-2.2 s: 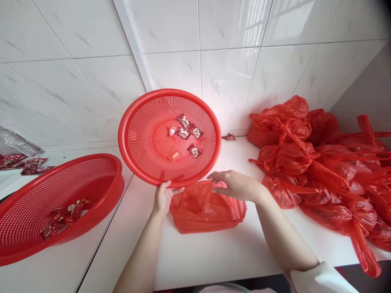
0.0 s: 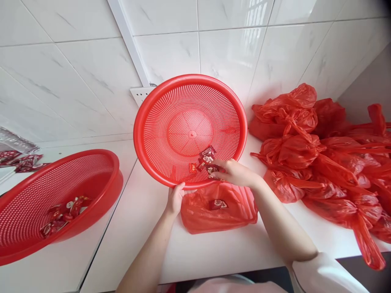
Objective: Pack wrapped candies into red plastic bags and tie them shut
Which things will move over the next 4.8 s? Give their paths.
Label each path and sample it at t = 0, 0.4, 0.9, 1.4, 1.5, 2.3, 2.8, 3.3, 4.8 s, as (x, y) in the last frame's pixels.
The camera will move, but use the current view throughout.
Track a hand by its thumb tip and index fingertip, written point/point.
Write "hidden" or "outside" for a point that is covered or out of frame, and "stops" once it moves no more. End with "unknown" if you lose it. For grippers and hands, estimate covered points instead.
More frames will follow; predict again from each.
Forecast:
red plastic colander: (190, 132) (190, 131) (192, 132) (191, 131) (196, 132) (186, 132) (177, 129) (202, 119) outside
red plastic colander with tag: (58, 203) (58, 203) (58, 203) (58, 203) (58, 203) (58, 203) (58, 203) (43, 207) hidden
dark red wrapped candy: (211, 171) (212, 200) (212, 200) (212, 200) (212, 200) (212, 200) (212, 200) (212, 200) hidden
orange wrapped candy: (193, 168) (194, 169) (200, 178) (200, 187) (200, 189) (199, 205) (199, 205) (199, 205) hidden
pair of dark red wrapped candies: (208, 155) (208, 154) (209, 158) (206, 157) (208, 162) (206, 185) (202, 192) stops
left hand: (185, 181)/(188, 175) (187, 181)/(189, 173) (186, 181)/(188, 172) (186, 181)/(187, 170) (188, 182)/(188, 171) (179, 178)/(184, 172) (169, 176)/(174, 167) (117, 189)/(100, 193) unknown
right hand: (213, 173)/(207, 171) (207, 170)/(205, 172) (206, 187)/(192, 180) (209, 178)/(203, 170) (207, 172)/(205, 159) (213, 183)/(205, 185) (219, 170)/(209, 158) (233, 153)/(238, 144) (119, 232)/(116, 212)

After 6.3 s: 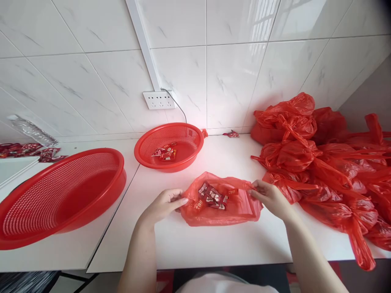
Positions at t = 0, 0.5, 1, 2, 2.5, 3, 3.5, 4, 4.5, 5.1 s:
red plastic bag: (220, 200) (228, 197) (225, 210) (208, 194) (203, 180) (207, 175) (209, 184) (214, 173) (221, 170) (219, 178)
left hand: (189, 199)/(189, 204) (193, 199)/(195, 206) (191, 236)/(195, 241) (223, 171)/(224, 169) (197, 147)/(208, 150) (199, 159)/(206, 157) (196, 155)/(211, 165) (197, 156)/(194, 174) (172, 148)/(165, 165) (195, 167)/(189, 176)
right hand: (249, 190)/(252, 194) (264, 173)/(265, 166) (263, 178)/(265, 171) (217, 171)/(206, 167) (225, 165)/(220, 163) (216, 165)/(213, 167) (214, 159)/(211, 155) (233, 142)/(230, 148) (277, 126)/(268, 136) (220, 172)/(223, 161)

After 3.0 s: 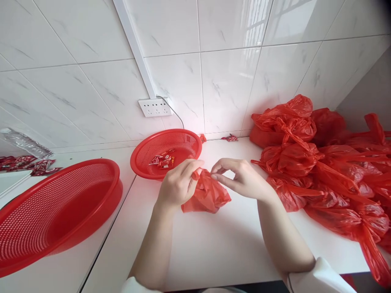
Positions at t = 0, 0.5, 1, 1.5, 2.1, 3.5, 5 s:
red plastic bag: (206, 193) (208, 205) (213, 193) (220, 187) (219, 191) hidden hidden
bunch of empty red plastic bags: (281, 121) (281, 121) (281, 121) (281, 121) (281, 121) (279, 120) (225, 139)
left hand: (198, 171)/(205, 168) (194, 167)/(211, 177) (195, 169)/(192, 188) (168, 161)/(162, 179) (194, 177)/(189, 187) (195, 178)/(195, 178) (201, 178)/(199, 179)
right hand: (216, 176)/(213, 178) (213, 171)/(210, 166) (233, 152)/(230, 158) (279, 133)/(269, 143) (221, 181)/(224, 169) (284, 115)/(280, 117) (236, 145)/(235, 135)

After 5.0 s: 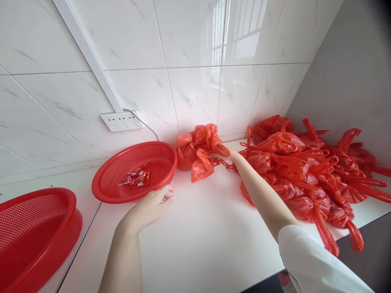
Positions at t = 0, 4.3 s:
bunch of empty red plastic bags: (200, 150) (201, 160)
right hand: (211, 154)/(209, 145) (185, 210)/(176, 199)

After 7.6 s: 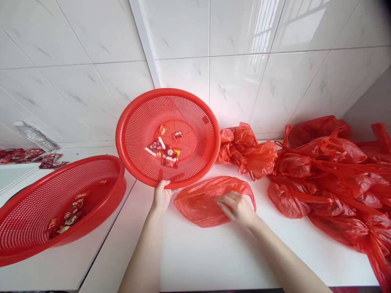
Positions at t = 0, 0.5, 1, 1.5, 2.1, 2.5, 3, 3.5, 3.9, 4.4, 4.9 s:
red plastic colander with tag: (168, 138) (189, 142) (192, 145) (182, 144) (197, 143) (182, 141) (204, 146) (205, 149) (203, 145) (188, 141) (208, 146)
red plastic bag: (213, 201) (222, 203) stops
red and white wrapped candy: hidden hidden (201, 169) (229, 198) (229, 198) (229, 198) (229, 198) (229, 198) (229, 198) (229, 198) hidden
red and white wrapped candy: hidden hidden hidden (195, 171) (204, 174) (222, 190) hidden hidden hidden hidden hidden
red wrapped candy with round label: hidden hidden hidden hidden hidden (200, 165) (204, 167) (208, 170) (212, 173) (231, 202) (231, 202)
small orange-red wrapped candies: (162, 130) (175, 164) (180, 167) (178, 168) (189, 170) (184, 169) (196, 172) (198, 177) (198, 175) (192, 174) (206, 178)
red, white and yellow wrapped candies: (171, 156) (187, 160) (190, 162) (187, 163) (196, 161) (187, 159) (198, 164) (203, 166) (203, 165) (194, 164) (205, 169)
left hand: (172, 180)/(172, 174) (186, 184)/(188, 176) (189, 185)/(190, 180) (187, 182)/(186, 183) (195, 186)/(196, 180) (187, 183)/(187, 178) (198, 188)/(199, 182) (198, 189)/(202, 186) (197, 188)/(200, 184) (190, 184)/(190, 179) (197, 190)/(200, 185)
right hand: (221, 203)/(216, 202) (189, 190)/(189, 167) (206, 173)/(202, 175) (229, 184)/(226, 186) (206, 178)/(201, 173) (227, 183)/(222, 183) (202, 181)/(202, 160) (205, 183)/(205, 176) (213, 177)/(206, 174) (226, 180)/(224, 183) (203, 191)/(196, 182)

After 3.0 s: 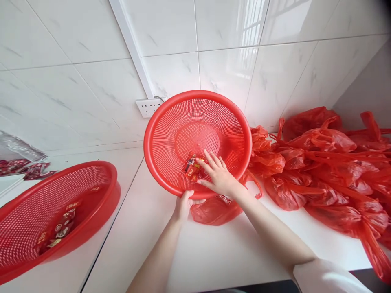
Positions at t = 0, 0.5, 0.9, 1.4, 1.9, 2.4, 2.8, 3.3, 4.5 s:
red plastic colander with tag: (198, 145) (199, 148) (197, 144) (181, 141) (202, 145) (188, 144) (185, 144) (197, 145) (180, 136)
red wrapped candy with round label: (198, 168) (202, 171) (206, 173) (226, 203) stops
small orange-red wrapped candies: (191, 173) (194, 177) (194, 175) (187, 174) (202, 178) (216, 180) (231, 215) stops
red, white and yellow wrapped candies: (193, 164) (198, 166) (198, 164) (189, 164) (200, 168) (191, 169) (188, 168) (198, 172) (231, 191)
left hand: (194, 189)/(195, 182) (195, 190)/(198, 186) (193, 189)/(196, 184) (186, 185)/(186, 180) (193, 191)/(197, 185) (188, 187)/(189, 184) (186, 186)/(186, 183) (194, 189)/(197, 184) (180, 184)/(186, 181)
right hand: (198, 181)/(197, 160) (201, 182)/(201, 176) (209, 176)/(202, 173) (222, 179)/(220, 182) (199, 191)/(192, 183) (218, 181)/(211, 183) (224, 184)/(219, 182) (202, 180)/(200, 166) (224, 173)/(217, 160)

